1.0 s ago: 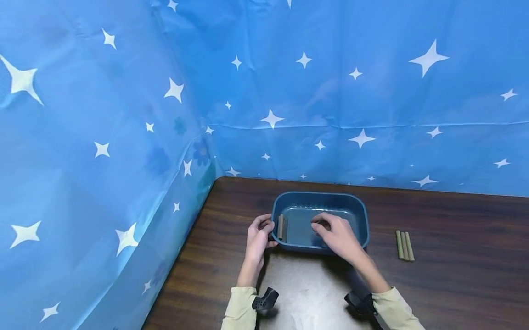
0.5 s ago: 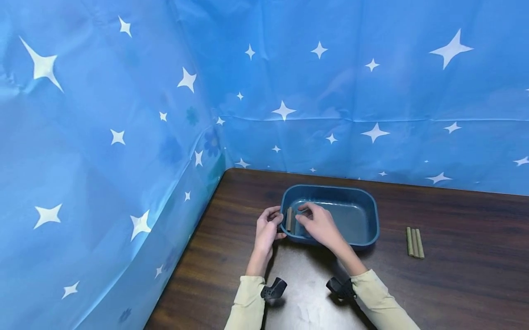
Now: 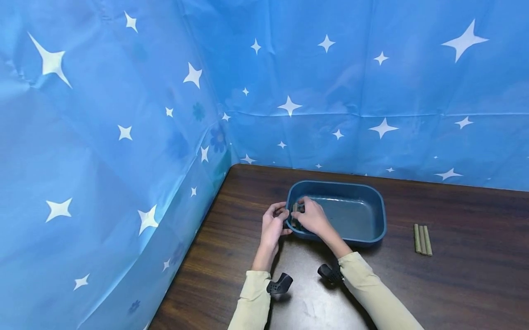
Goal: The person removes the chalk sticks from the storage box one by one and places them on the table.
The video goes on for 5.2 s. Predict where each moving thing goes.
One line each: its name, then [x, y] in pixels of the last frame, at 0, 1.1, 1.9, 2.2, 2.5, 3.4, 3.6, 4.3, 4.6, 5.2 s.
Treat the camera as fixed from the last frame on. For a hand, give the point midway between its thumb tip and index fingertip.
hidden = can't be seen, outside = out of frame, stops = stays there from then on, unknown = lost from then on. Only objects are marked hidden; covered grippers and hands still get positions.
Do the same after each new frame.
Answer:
olive-tan chalk stick: [294, 214] [293, 215] [295, 215] [298, 214] [300, 213] [341, 206] [351, 203] [385, 207] [398, 211] [424, 223]
right hand: [288, 204] [289, 203] [288, 204] [291, 205] [292, 205] [328, 194] [338, 193] [371, 195] [384, 198] [408, 210]

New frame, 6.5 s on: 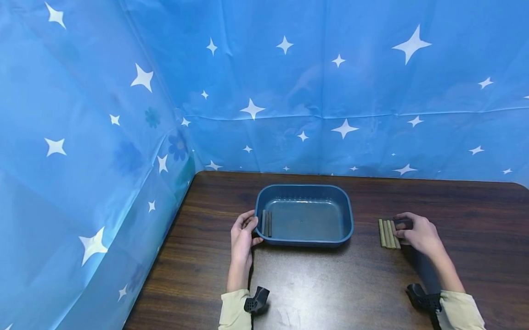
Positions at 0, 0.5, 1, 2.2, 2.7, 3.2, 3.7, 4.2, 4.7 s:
right hand: [382, 219] [370, 205] [339, 199] [284, 212] [269, 213] [261, 213] stops

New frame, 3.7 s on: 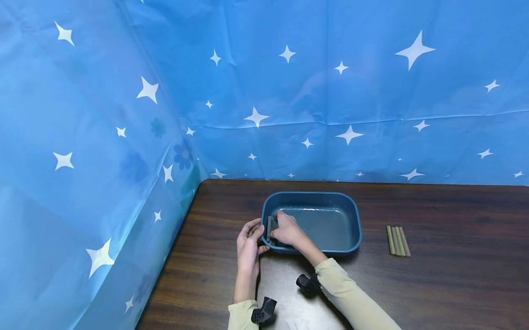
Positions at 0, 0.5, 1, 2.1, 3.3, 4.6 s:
dark gray chalk stick: [275, 231] [274, 229] [274, 228] [280, 228] [328, 223] [394, 220]
right hand: [265, 221] [265, 222] [266, 223] [272, 218] [316, 208] [377, 207]

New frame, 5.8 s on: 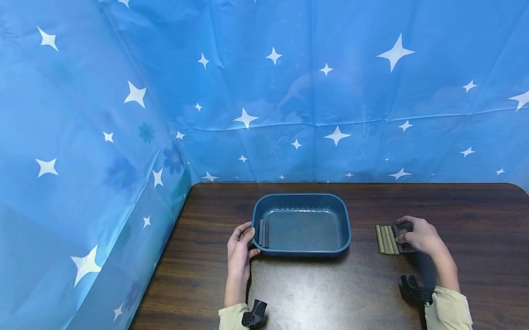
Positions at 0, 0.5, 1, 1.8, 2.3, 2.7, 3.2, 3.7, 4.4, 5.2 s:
right hand: [384, 225] [386, 223] [385, 213] [349, 201] [319, 204] [299, 208] [278, 212] [262, 217] stops

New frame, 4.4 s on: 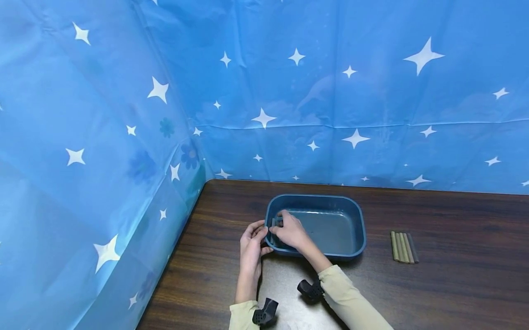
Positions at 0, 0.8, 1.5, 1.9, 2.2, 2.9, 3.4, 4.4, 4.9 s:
blue-gray chalk stick: [274, 231] [274, 231] [280, 227] [287, 223] [291, 220] [312, 212] [338, 210] [386, 221] [403, 229]
brown-black chalk stick: hidden hidden [283, 240] [291, 240] stops
right hand: [267, 217] [270, 218] [271, 215] [276, 210] [282, 207] [301, 199] [324, 195] [370, 203] [384, 211]

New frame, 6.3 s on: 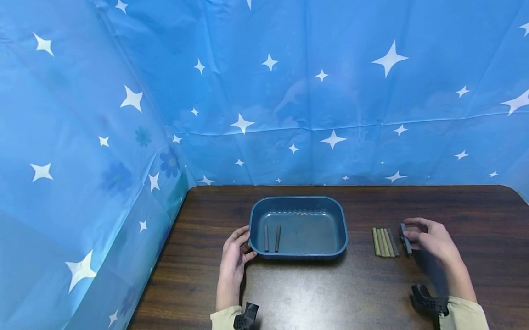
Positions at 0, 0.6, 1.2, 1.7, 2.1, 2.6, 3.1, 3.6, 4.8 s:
blue-gray chalk stick: [407, 238] [400, 243] stops
right hand: [389, 222] [387, 226] [388, 224] [368, 206] [337, 203] [301, 211] [278, 215] [269, 218] [257, 226]

